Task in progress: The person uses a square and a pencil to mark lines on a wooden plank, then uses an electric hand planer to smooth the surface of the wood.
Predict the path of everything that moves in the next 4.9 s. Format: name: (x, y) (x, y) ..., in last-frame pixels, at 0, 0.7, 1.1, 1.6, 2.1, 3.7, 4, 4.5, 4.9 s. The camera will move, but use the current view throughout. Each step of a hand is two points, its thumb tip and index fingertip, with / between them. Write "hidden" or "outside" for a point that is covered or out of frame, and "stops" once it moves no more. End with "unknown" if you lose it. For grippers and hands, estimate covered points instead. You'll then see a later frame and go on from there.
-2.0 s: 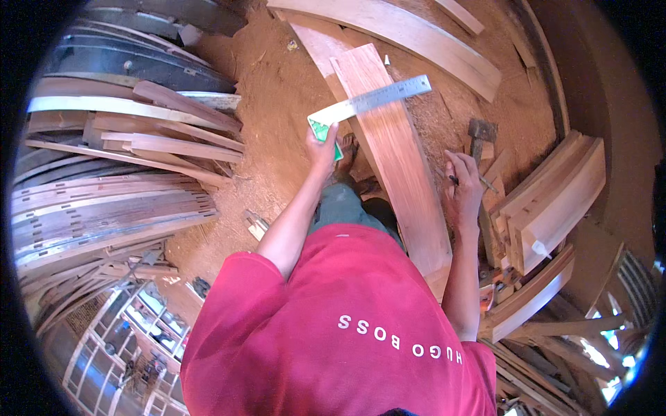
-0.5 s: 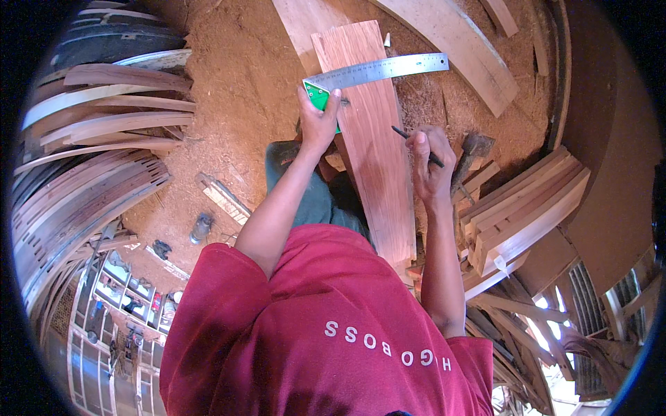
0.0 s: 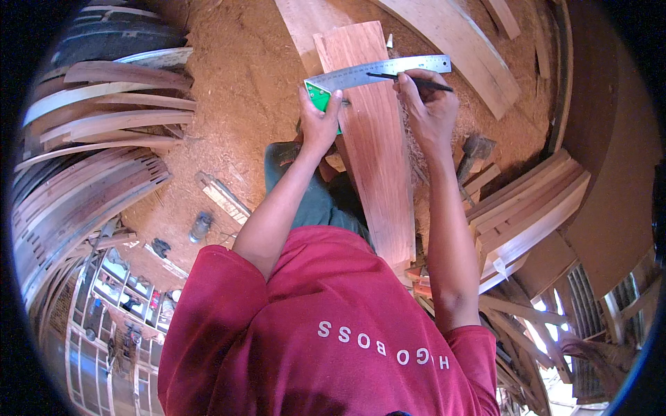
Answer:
steel try square with green handle: (359, 75) (346, 78) (346, 79) (277, 55) (282, 32) (451, 186) (430, 145) (415, 145) (417, 151)
black marking pencil: (410, 80) (358, 59) (351, 60) (453, 179) (387, 257) (387, 270) (388, 270) (393, 260) (393, 260)
reddish wooden plank: (377, 146) (377, 146) (377, 146) (377, 146) (359, 141) (395, 216) (393, 210) (383, 202) (379, 204)
left hand: (339, 92)/(321, 86) (339, 90)/(322, 84) (340, 90)/(320, 81) (283, 81)/(288, 87) (309, 34)/(288, 20) (398, 191)/(424, 185) (377, 138)/(397, 136) (362, 142)/(377, 138) (376, 152)/(387, 147)
right hand: (403, 76)/(403, 76) (347, 56)/(354, 57) (343, 58)/(349, 59) (443, 181)/(440, 174) (385, 247)/(381, 248) (397, 268)/(389, 258) (400, 272)/(394, 262) (402, 257)/(394, 256) (398, 252)/(394, 253)

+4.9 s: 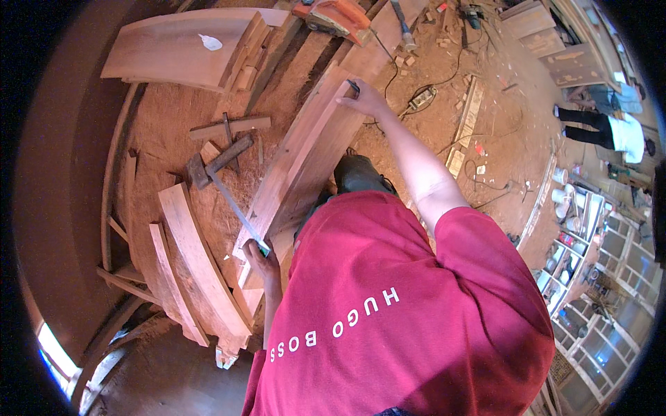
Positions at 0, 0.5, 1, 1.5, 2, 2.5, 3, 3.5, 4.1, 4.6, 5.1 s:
steel try square with green handle: (242, 216) (290, 199) (335, 123) (344, 112) (344, 112) (344, 113) (344, 112) (344, 113) (341, 111) (344, 111) (329, 122)
black marking pencil: (354, 87) (348, 85) (361, 95) (390, 84) (388, 86) (387, 88) (381, 90) (374, 92) (353, 98) (352, 95) (401, 83)
reddish wooden plank: (307, 166) (308, 163) (314, 177) (323, 176) stops
left hand: (265, 238)/(256, 240) (279, 214)/(257, 210) (317, 118)/(299, 108) (326, 110)/(309, 102) (326, 109)/(308, 98) (326, 110)/(309, 99) (325, 108)/(307, 98) (325, 108)/(307, 99) (326, 107)/(308, 98) (327, 107)/(309, 98) (318, 123)/(295, 116)
right hand: (336, 102)/(351, 85) (345, 98)/(345, 87) (354, 99)/(351, 92) (392, 69)/(376, 79) (379, 84)/(377, 82) (377, 88)/(374, 83) (370, 91)/(368, 87) (362, 94)/(361, 90) (345, 100)/(341, 93) (346, 97)/(341, 91) (389, 84)/(382, 86)

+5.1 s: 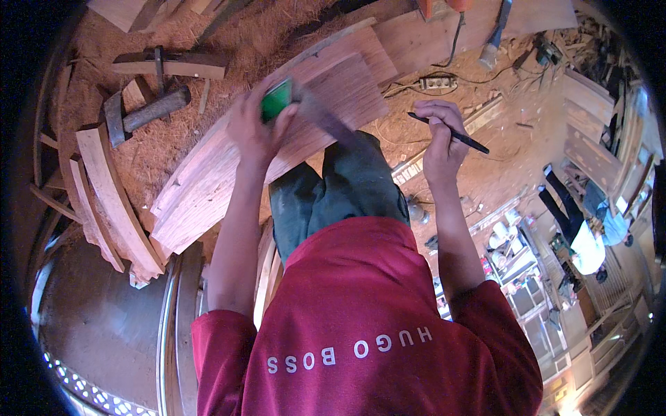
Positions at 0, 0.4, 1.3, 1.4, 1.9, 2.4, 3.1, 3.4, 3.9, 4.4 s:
steel try square with green handle: (312, 110) (137, 244) (189, 230) stops
black marking pencil: (450, 132) (361, 104) (157, 184) (160, 185) (156, 188) (156, 188) (113, 203) (144, 231) stops
left hand: (295, 105)/(266, 80) (160, 297)/(163, 285) (176, 190)/(155, 204) (180, 187)/(158, 199) (175, 188)/(157, 201) (175, 186)/(157, 200) stops
right hand: (432, 119)/(420, 113) (325, 104)/(315, 99) (167, 196)/(172, 188) (170, 196)/(175, 188) (166, 199)/(171, 192) (167, 199)/(171, 192) (130, 212)/(134, 204) (149, 241)/(149, 228) stops

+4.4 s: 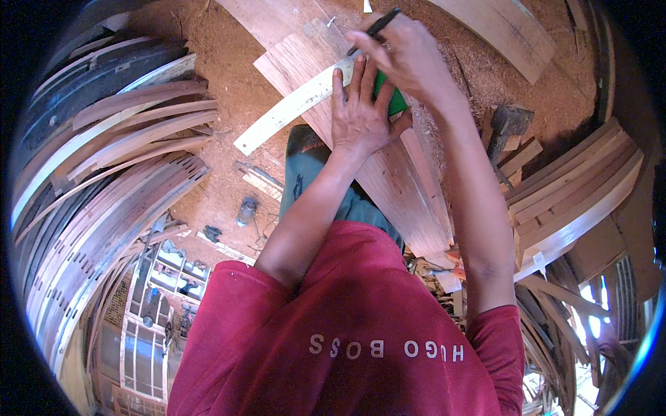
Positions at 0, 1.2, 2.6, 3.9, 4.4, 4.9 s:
steel try square with green handle: (312, 94) (306, 75) (307, 74) (310, 72) (400, 149) (421, 291)
black marking pencil: (374, 29) (396, 54) (357, 12) (393, 7) (449, 196) (433, 300)
left hand: (409, 116)/(392, 74) (397, 100)/(386, 57) (405, 99)/(382, 52) (404, 98)/(388, 60) (418, 201)/(418, 187) (401, 282)/(411, 277)
right hand: (351, 39)/(362, 31) (382, 71)/(381, 70) (347, 5)/(356, 13) (383, 20)/(385, 23) (423, 200)/(431, 179) (425, 300)/(442, 300)

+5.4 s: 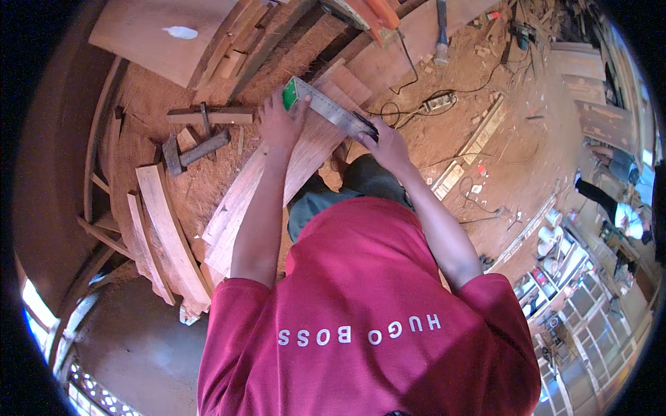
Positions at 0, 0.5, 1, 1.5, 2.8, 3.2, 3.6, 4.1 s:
steel try square with green handle: (323, 106) (339, 113) (342, 112) (340, 111) (335, 106) (340, 108) (412, 137) (486, 123)
black marking pencil: (366, 126) (414, 111) (414, 116) (405, 107) (355, 94) (394, 106) (410, 156) (456, 168)
reddish wooden plank: (291, 166) (291, 166) (291, 166) (291, 166) (291, 166) (291, 166) (291, 166) (281, 155)
left hand: (305, 100)/(281, 90) (316, 99)/(297, 84) (317, 96)/(299, 84) (317, 97)/(299, 85) (317, 96)/(301, 85) (318, 97)/(301, 88) (356, 165)/(340, 134) (278, 209)/(246, 171)
right hand: (363, 135)/(369, 124) (403, 113)/(398, 115) (408, 108)/(400, 113) (394, 100)/(391, 100) (342, 95)/(344, 89) (374, 110)/(376, 109) (404, 129)/(399, 130) (467, 140)/(468, 137)

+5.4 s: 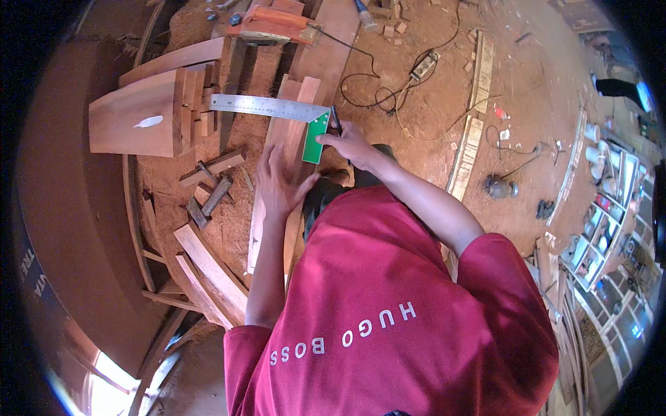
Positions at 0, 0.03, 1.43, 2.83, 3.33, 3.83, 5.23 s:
steel try square with green handle: (286, 109) (280, 109) (277, 104) (274, 101) (271, 101) (290, 119) (254, 279)
black marking pencil: (336, 120) (332, 119) (332, 118) (312, 94) (309, 96) (403, 96) (264, 244)
reddish wooden plank: (295, 161) (292, 169) (292, 187) stops
left hand: (315, 174)/(282, 144) (316, 167)/(286, 135) (317, 142)/(301, 110) (318, 141)/(303, 109) (319, 142)/(304, 109) (317, 167)/(308, 140) (266, 281)/(275, 277)
right hand: (318, 140)/(319, 134) (315, 139)/(315, 134) (310, 129)/(308, 128) (303, 102)/(304, 93) (300, 100)/(303, 92) (389, 91)/(393, 98) (269, 242)/(259, 244)

